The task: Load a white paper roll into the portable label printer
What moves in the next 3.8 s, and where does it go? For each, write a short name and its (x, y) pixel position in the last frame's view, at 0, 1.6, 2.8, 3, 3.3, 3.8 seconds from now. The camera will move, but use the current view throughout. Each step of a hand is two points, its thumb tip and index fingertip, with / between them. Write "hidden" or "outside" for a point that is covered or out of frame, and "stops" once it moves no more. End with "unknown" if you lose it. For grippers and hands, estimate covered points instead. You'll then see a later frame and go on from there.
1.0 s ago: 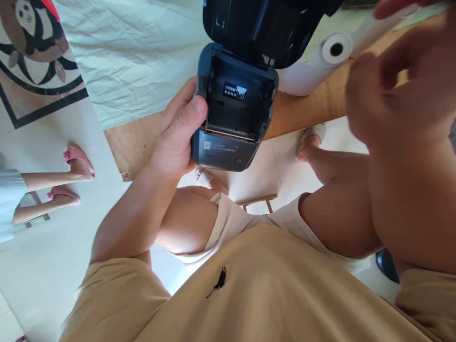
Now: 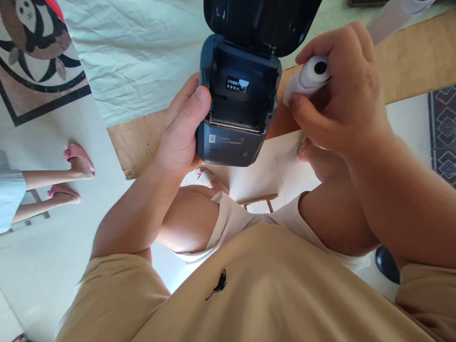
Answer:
thick white paper roll with narrow core: (308, 80) (245, 94) (240, 106) (243, 107) (240, 111) (237, 139)
left hand: (183, 78)/(229, 82) (205, 89)/(227, 82) (222, 128)/(208, 49) (226, 123)/(212, 48) (223, 122)/(212, 48) (221, 118)/(212, 51)
right hand: (301, 103)/(296, 65) (244, 86)/(238, 88) (270, 121)/(266, 112) unknown

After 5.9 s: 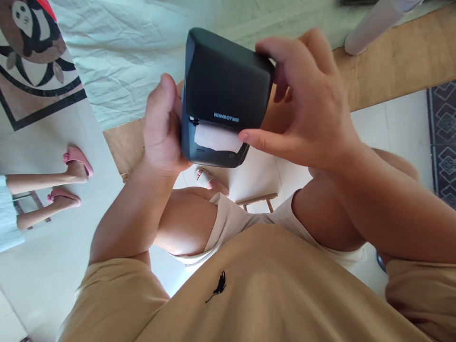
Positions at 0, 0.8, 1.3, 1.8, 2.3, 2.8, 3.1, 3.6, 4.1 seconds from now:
thick white paper roll with narrow core: (218, 137) (233, 109) (238, 113) (283, 84) (347, 42) (320, 62) (319, 63) (318, 68) (317, 67)
right hand: (239, 136)/(252, 53) (246, 120)/(243, 101) (243, 135)/(233, 96) unknown

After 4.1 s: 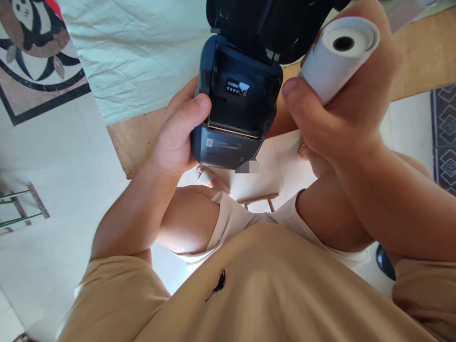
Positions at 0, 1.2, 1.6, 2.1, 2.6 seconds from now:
thick white paper roll with narrow core: (336, 60) (329, 67) (325, 71) (313, 89) (310, 92)
left hand: (195, 87)/(232, 84) (202, 87)/(238, 82) (205, 88)/(240, 82) (202, 87)/(242, 76) (183, 93)/(234, 86)
right hand: (291, 89)/(298, 77) (285, 93)/(318, 72) (284, 103)/(318, 72) (276, 111)/(298, 83) (273, 115)/(302, 93)

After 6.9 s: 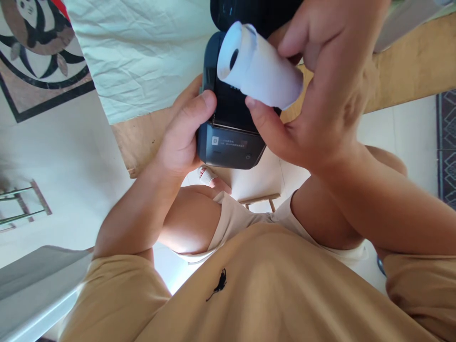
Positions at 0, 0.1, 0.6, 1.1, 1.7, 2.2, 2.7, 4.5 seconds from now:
black portable label printer: (234, 109) (233, 110) (234, 109) (238, 104) (243, 104) (243, 101) (240, 101) (240, 105)
thick white paper roll with narrow core: hidden (257, 70) (255, 80) (242, 107) (246, 108) (240, 142) (236, 139) (246, 101)
left hand: (191, 78)/(236, 76) (205, 85)/(240, 83) (216, 91)/(240, 89) (201, 78)/(227, 64) (225, 126)/(223, 41) (222, 123)/(222, 48) (222, 97)/(233, 79) (210, 85)/(240, 83)

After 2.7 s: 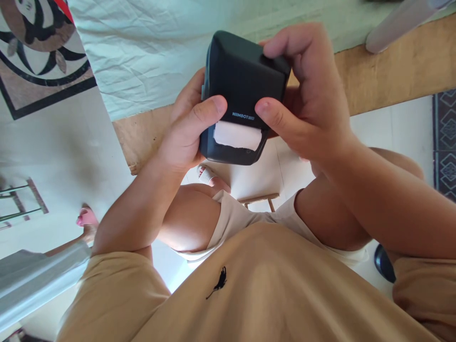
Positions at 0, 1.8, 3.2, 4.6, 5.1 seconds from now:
thick white paper roll with narrow core: (238, 135) (249, 97) (397, 38) (329, 51) (329, 51)
left hand: (225, 93)/(236, 76) (214, 81)/(242, 80) (216, 74)/(234, 58) (219, 78)/(237, 57) (216, 68)/(239, 57)
right hand: (260, 112)/(261, 67) (333, 37)/(361, 38) (395, 25)/(410, 4) unknown

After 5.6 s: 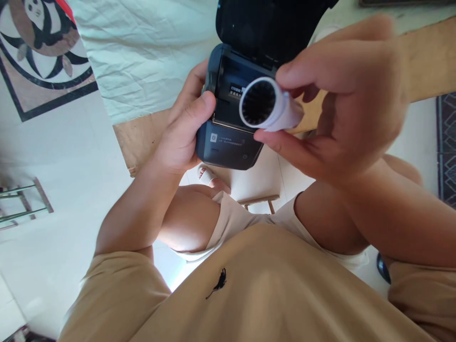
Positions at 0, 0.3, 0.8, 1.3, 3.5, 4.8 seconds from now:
thin white paper roll with wide core: hidden (258, 86) (247, 94) (244, 98) (240, 117) (231, 133)
left hand: (207, 78)/(231, 70) (210, 86)/(232, 68) (214, 90)/(230, 75) (212, 92)/(231, 67) (220, 84)/(198, 22) (214, 100)/(231, 86)

